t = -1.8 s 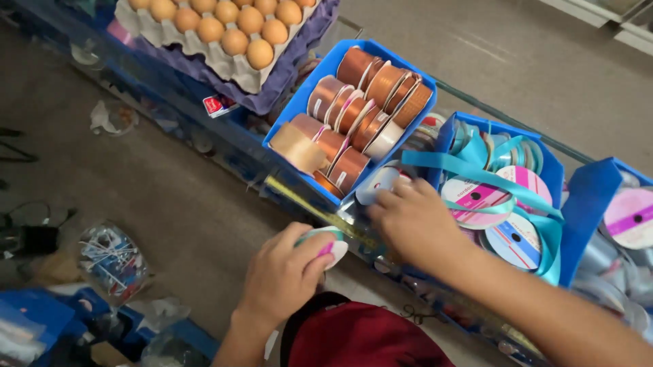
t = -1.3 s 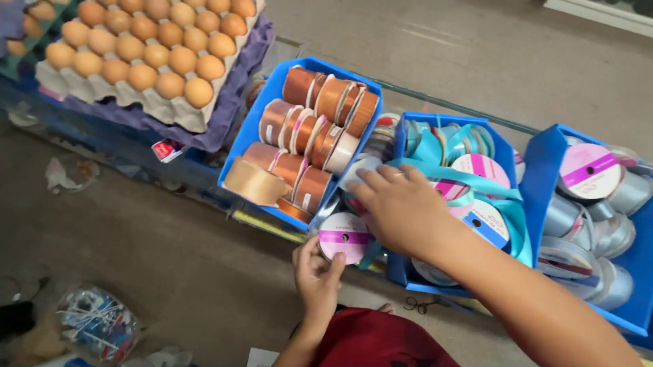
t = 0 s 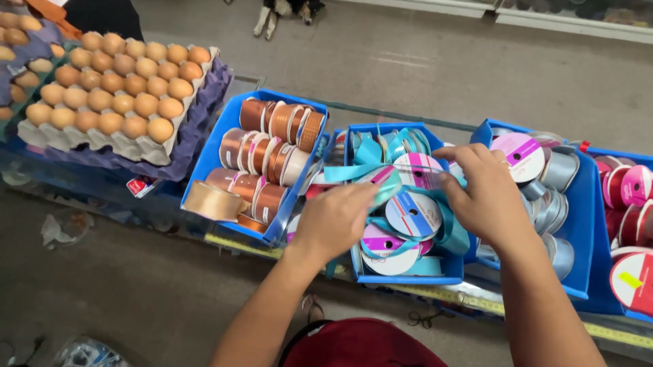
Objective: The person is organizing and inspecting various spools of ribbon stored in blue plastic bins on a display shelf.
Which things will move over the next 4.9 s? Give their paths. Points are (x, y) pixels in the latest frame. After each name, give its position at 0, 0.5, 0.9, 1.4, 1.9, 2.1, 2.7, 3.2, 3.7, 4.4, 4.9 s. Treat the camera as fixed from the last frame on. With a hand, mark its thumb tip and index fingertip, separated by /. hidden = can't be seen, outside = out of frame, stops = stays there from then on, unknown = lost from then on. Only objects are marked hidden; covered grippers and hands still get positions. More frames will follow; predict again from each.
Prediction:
mint ribbon spool with pink label: (381, 187) (394, 210) (454, 204) (470, 224) (469, 227) (462, 214) (463, 202) (405, 166) (397, 162) (410, 204) (375, 211)
left hand: (368, 205)/(380, 191) (345, 206)/(346, 196) (306, 213)/(305, 240) (330, 221)/(345, 246) (406, 259)/(401, 299) (402, 266)/(394, 194) (424, 201)/(433, 157) (375, 156)/(398, 147) (374, 163)/(387, 143) (381, 206)/(410, 200) (370, 214)/(372, 200)
right hand: (442, 178)/(434, 153) (403, 221)/(396, 203) (473, 217)/(464, 199) (475, 241)/(478, 213) (477, 244)/(463, 209) (485, 219)/(468, 196) (417, 246)/(385, 185) (398, 211)/(374, 220) (430, 217)/(414, 215) (433, 209)/(439, 215) (390, 225)/(392, 207)

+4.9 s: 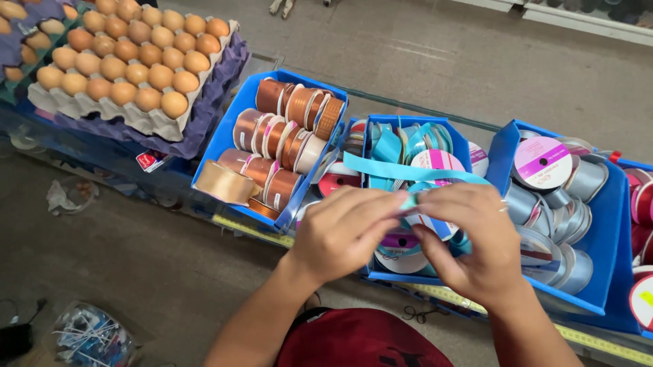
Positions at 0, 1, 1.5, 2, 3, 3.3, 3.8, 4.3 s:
mint ribbon spool with pink label: (398, 209) (328, 216) stops
turquoise ribbon spool with blue-striped label: (434, 224) (432, 212) (454, 209) (514, 199) (527, 266) (542, 285) (620, 337) outside
left hand: (395, 212)/(402, 199) (312, 251)/(297, 226) (432, 221)/(428, 199) (396, 218)/(414, 210) (463, 257)/(467, 265) (496, 271)/(487, 273) (562, 327)/(541, 338) (577, 356)/(562, 359)
right hand: (416, 226)/(422, 208) (447, 256)/(434, 212) (462, 223)/(454, 198) (546, 218)/(517, 190) (535, 274)/(505, 256) (536, 296)/(533, 268) (607, 343)/(608, 314) (587, 365)/(588, 348)

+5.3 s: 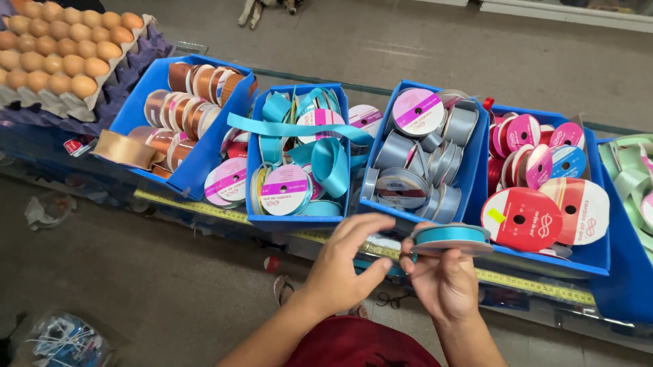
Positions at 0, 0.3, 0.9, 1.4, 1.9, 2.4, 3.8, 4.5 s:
turquoise ribbon spool with blue-striped label: (451, 240) (420, 249) (387, 223) (380, 240) (389, 251) (382, 258) (381, 254) (389, 257)
left hand: (386, 260)/(392, 224) (391, 246)/(401, 222) (365, 214)/(378, 210) (357, 241)/(368, 227) (388, 266)/(389, 243) (363, 255)/(374, 244) (355, 260)/(367, 235) (384, 274)/(363, 226)
right hand: (451, 251)/(429, 229) (413, 273)/(410, 223) (409, 260)/(397, 266) (416, 258)/(414, 258) (404, 264)/(413, 261) (426, 263)/(421, 262) (431, 253)/(434, 243) (418, 268)/(446, 256)

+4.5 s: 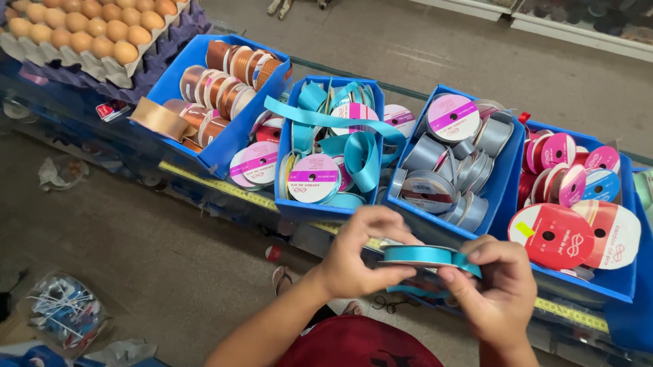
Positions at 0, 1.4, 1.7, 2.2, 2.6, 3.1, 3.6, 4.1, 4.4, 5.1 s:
turquoise ribbon spool with blue-striped label: (419, 256) (415, 247) (422, 252) (409, 239) (400, 230) (393, 230) (310, 186) (227, 184) (229, 207) (260, 167)
left hand: (413, 272)/(398, 222) (429, 274)/(410, 204) (401, 261)/(422, 240) (411, 246)/(388, 186) (403, 241)/(394, 216) (364, 233)/(392, 219) (308, 192)/(320, 171) (246, 201)/(257, 192) (233, 215)/(268, 204) (253, 171)/(263, 142)
right hand: (446, 270)/(477, 262) (471, 270)/(501, 276) (449, 259)/(467, 264) (435, 253)/(447, 249) (440, 257)/(463, 249) (431, 231)/(445, 235) (321, 201)/(327, 196) (189, 146)/(197, 156) (180, 159)/(168, 142) (257, 183)/(265, 141)

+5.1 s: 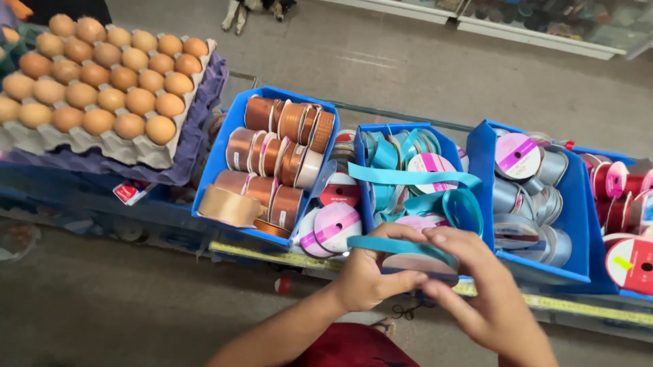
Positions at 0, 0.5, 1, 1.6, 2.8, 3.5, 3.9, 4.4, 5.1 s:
turquoise ribbon spool with blue-striped label: (418, 265) (483, 250) (510, 263) (470, 264) (346, 227) (361, 218) stops
thin mint ribbon spool with pink label: (433, 173) (433, 173) (433, 173) (433, 173) (433, 173) (433, 173) (445, 175) (552, 147) (476, 194)
left hand: (422, 275)/(418, 237) (434, 240)/(450, 224) (441, 236)/(450, 234) (425, 247)/(421, 243) (320, 255)/(312, 254) (326, 275)/(316, 272) (331, 265)/(328, 263) (483, 215)/(478, 162) (472, 209)/(458, 179)
right hand: (428, 287)/(431, 240) (478, 264)/(473, 258) (502, 279)/(520, 264) (457, 262)/(461, 247) (413, 297)/(438, 272) (457, 151)/(446, 149) (450, 184)/(443, 155) (560, 170)/(579, 133) (516, 219)/(529, 198)

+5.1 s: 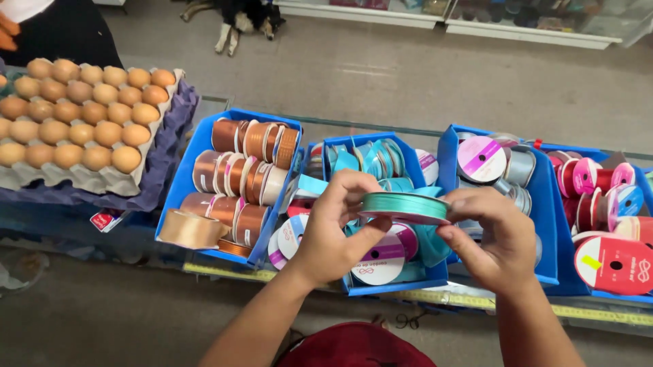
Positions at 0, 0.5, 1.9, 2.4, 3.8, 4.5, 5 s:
thin mint ribbon spool with pink label: (404, 208) (393, 230) (394, 246) (379, 225) (378, 217) (394, 233) (392, 234)
left hand: (391, 224)/(376, 196) (396, 232)/(400, 198) (383, 252)/(403, 249) (358, 238)/(382, 205) (371, 230)/(349, 198) (380, 276)/(359, 176) (387, 244)/(380, 222)
right hand: (444, 230)/(454, 210) (411, 233)/(421, 209) (417, 265)/(395, 239) (414, 243)/(415, 246) (422, 226)/(428, 218) (420, 245)/(432, 212) (420, 246)/(440, 209)

